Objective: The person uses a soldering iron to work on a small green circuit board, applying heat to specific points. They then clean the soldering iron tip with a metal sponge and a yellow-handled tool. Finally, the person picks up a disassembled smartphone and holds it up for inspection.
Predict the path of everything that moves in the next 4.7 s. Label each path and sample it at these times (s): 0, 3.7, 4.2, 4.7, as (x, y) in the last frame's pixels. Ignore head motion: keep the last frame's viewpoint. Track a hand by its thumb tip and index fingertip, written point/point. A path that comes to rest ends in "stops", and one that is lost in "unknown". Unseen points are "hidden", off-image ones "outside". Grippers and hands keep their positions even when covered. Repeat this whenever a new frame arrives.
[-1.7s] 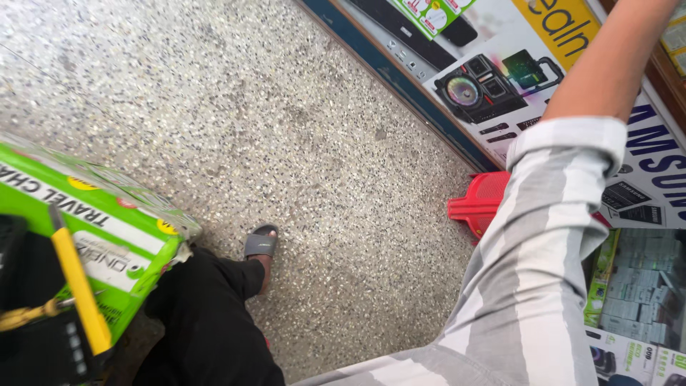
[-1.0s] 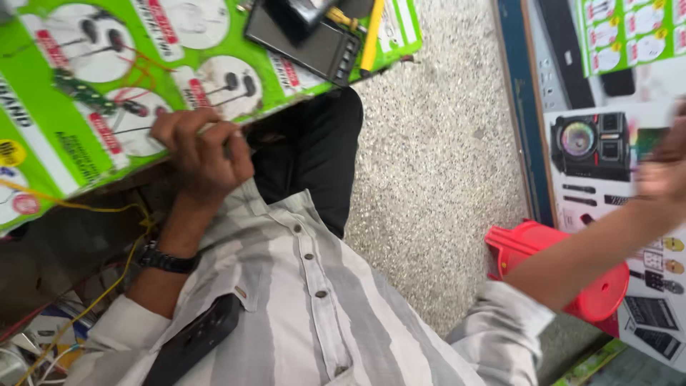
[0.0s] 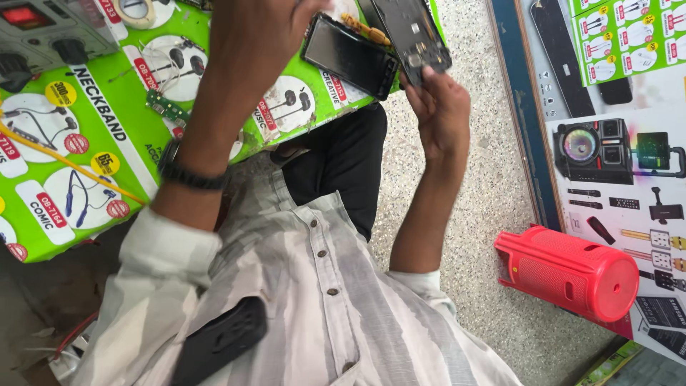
black phone frame panel: (412, 34) outside stops
opened smartphone with exposed battery: hidden hidden (372, 127) (281, 55)

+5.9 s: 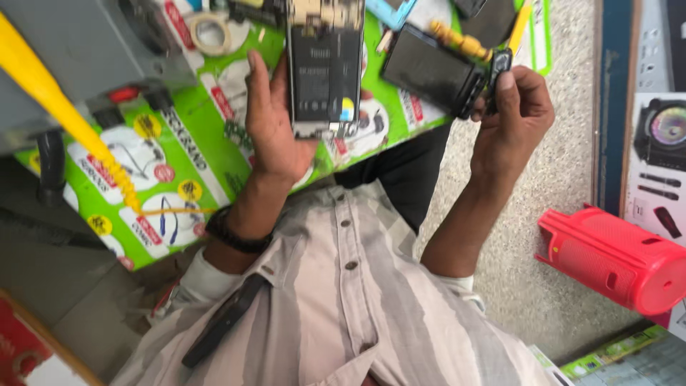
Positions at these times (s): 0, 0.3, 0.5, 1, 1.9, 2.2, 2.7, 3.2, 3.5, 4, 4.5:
opened smartphone with exposed battery: (325, 64) (323, 68) (324, 70) (324, 76) (353, 71) (343, 43) (347, 58) (341, 72) (349, 74) (351, 74) (364, 78)
small black speaker module: (498, 75) (474, 91) (462, 95) (432, 129) (404, 142) (372, 140) (354, 132) (349, 135) (348, 131) (353, 129) (368, 137)
left hand: (249, 63)/(322, 45) (241, 58)/(319, 39) (245, 57)/(320, 39) (255, 62)/(324, 48) (280, 45)/(361, 39) (281, 33)/(361, 30) (298, 58)/(365, 49) (278, 55)/(357, 50) (284, 60)/(361, 50) (333, 102)/(354, 49) (348, 147)/(364, 53)
right hand: (509, 78)/(508, 75) (494, 95)/(492, 86) (466, 105)/(473, 89) (433, 132)/(455, 126) (400, 144)/(426, 138) (369, 153)/(391, 142) (359, 148)/(377, 137) (350, 144)/(364, 132) (346, 141)/(357, 127) (352, 149)/(361, 135) (390, 140)/(425, 109)

